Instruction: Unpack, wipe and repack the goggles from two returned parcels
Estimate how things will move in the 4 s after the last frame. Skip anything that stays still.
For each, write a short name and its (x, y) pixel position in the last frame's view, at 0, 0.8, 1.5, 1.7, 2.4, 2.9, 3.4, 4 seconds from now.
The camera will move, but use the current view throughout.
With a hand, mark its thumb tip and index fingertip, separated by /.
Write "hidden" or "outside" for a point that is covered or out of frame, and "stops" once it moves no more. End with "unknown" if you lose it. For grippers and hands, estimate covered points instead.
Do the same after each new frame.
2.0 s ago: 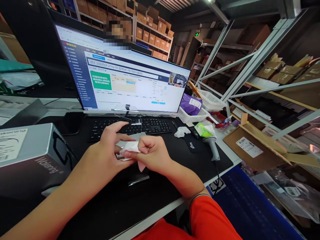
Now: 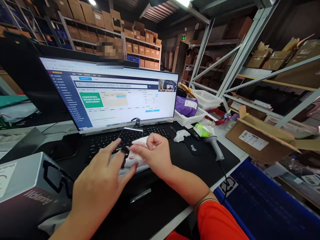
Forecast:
clear goggles with black arms: (129, 138) (126, 140) (130, 140) (122, 140) (136, 141) (135, 137) (126, 138) (127, 138)
white cleaning wipe: (138, 151) (124, 157) (126, 159) (122, 161) (141, 145) (131, 152) (123, 157) (124, 156)
left hand: (130, 159)/(124, 152) (122, 161)/(118, 174) (127, 165)/(118, 181) (126, 167)/(118, 177) (137, 163)/(132, 164) (134, 163)/(129, 167) (129, 163)/(121, 171) (124, 163)/(124, 166)
right hand: (124, 147)/(153, 150) (105, 166)/(139, 168) (109, 172)/(140, 174) (113, 174)/(136, 173) (140, 138)/(155, 147) (130, 144)/(152, 152) (117, 156)/(147, 161) (118, 158)/(150, 162)

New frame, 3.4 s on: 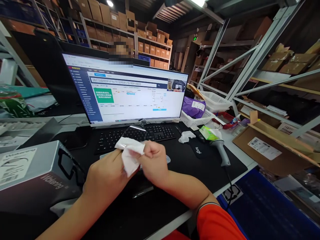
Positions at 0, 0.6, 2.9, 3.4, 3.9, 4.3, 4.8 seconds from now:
clear goggles with black arms: (134, 134) (136, 134) (140, 161) (142, 158) (133, 141) (125, 133) (117, 134)
white cleaning wipe: (130, 152) (132, 152) (156, 170) (158, 163) (172, 125) (125, 144) (119, 148)
left hand: (135, 159)/(127, 166) (131, 158)/(131, 161) (131, 170)/(129, 171) (136, 171)/(132, 170) (128, 156)/(126, 153) (125, 150)/(123, 148) (124, 153)/(117, 161)
right hand: (125, 151)/(152, 159) (127, 153)/(155, 160) (152, 173)/(166, 151) (154, 170)/(169, 150) (174, 113)/(182, 126) (128, 144)/(135, 152) (120, 160)/(135, 156)

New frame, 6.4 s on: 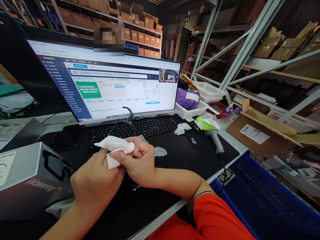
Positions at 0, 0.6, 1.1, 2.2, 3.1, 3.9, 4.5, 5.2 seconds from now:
clear goggles with black arms: (122, 131) (125, 133) (125, 133) (126, 161) (124, 149) (117, 138) (117, 133) (112, 132)
white cleaning wipe: (115, 147) (116, 150) (126, 142) (137, 161) (149, 128) (114, 147) (110, 143) (109, 151)
left hand: (117, 152)/(114, 159) (116, 154)/(116, 169) (125, 153)/(120, 162) (106, 160)/(115, 143) (111, 151)/(112, 141) (99, 153)/(104, 137) (103, 150)/(106, 137) (94, 149)/(97, 132)
right hand: (102, 155)/(139, 158) (103, 160)/(139, 167) (125, 138)/(147, 152) (125, 173)/(156, 146) (154, 128)/(172, 127) (103, 167)/(127, 174) (101, 161)/(134, 161) (107, 158)/(131, 153)

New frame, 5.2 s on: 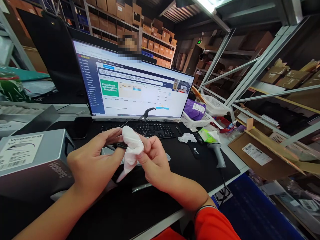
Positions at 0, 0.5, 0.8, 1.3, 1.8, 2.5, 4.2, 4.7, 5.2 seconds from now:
clear goggles with black arms: (133, 130) (140, 132) (142, 138) (145, 138) (146, 137) (142, 140) hidden hidden hidden
white cleaning wipe: (131, 147) (136, 143) (146, 142) (152, 140) (153, 141) (160, 140) (193, 152) hidden hidden
left hand: (113, 143)/(118, 128) (124, 145)/(128, 131) (127, 145)/(132, 128) (130, 144)/(135, 130) (129, 144)/(137, 129) (128, 143)/(133, 130) unknown
right hand: (132, 152)/(147, 152) (131, 146)/(155, 153) (142, 137)/(162, 146) (155, 132)/(166, 141) (154, 132)/(166, 140) (166, 127)/(174, 133) (201, 144)/(198, 142) (288, 128)/(290, 132) (193, 131)/(190, 117)

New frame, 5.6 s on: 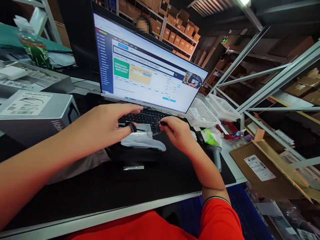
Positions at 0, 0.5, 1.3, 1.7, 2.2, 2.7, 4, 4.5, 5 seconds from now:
clear goggles with black arms: (145, 125) (144, 131) (136, 133) (142, 144) (174, 127) (174, 129) (151, 158) (139, 167) (137, 172)
translucent white protective sleeve: (143, 143) (143, 143) (143, 143) (143, 143) (147, 144) hidden (126, 141) (114, 135) (112, 124)
left hand: (135, 127)/(139, 107) (123, 134)/(126, 128) (124, 131)/(123, 131) (130, 140)/(130, 133) (145, 144)/(142, 144) unknown
right hand: (162, 124)/(158, 125) (165, 123)/(162, 126) (154, 130)/(154, 132) (165, 140)/(164, 138) (189, 133)/(187, 133) (189, 136)/(186, 136) (163, 170)/(161, 166) (153, 174)/(148, 170) (148, 174)/(141, 175)

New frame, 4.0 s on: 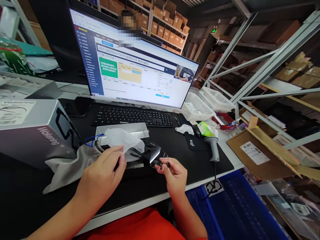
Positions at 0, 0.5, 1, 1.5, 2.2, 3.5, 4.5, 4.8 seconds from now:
clear goggles with black arms: (149, 155) (137, 165) (135, 170) (134, 160) (131, 161) hidden hidden hidden
translucent white protective sleeve: (122, 142) (108, 138) (108, 128) (124, 137) (113, 141) (148, 138) (182, 169) (172, 170)
grey cloth pouch with blue cord: (70, 168) (70, 168) (70, 168) (70, 168) (70, 168) (69, 162) (142, 144) (140, 139)
left hand: (122, 155)/(124, 155) (127, 149)/(123, 156) (145, 154)/(135, 160) (127, 167)/(119, 171) (123, 161)/(118, 172) (100, 152)/(90, 168) (132, 162)/(137, 164) (134, 155)/(146, 149)
right hand: (161, 165)/(160, 162) (151, 170)/(146, 167) (147, 170)/(140, 172) (142, 169)/(140, 168) (138, 172)/(133, 171) (160, 145)/(158, 141) (183, 182)/(184, 175) (180, 180)/(179, 177)

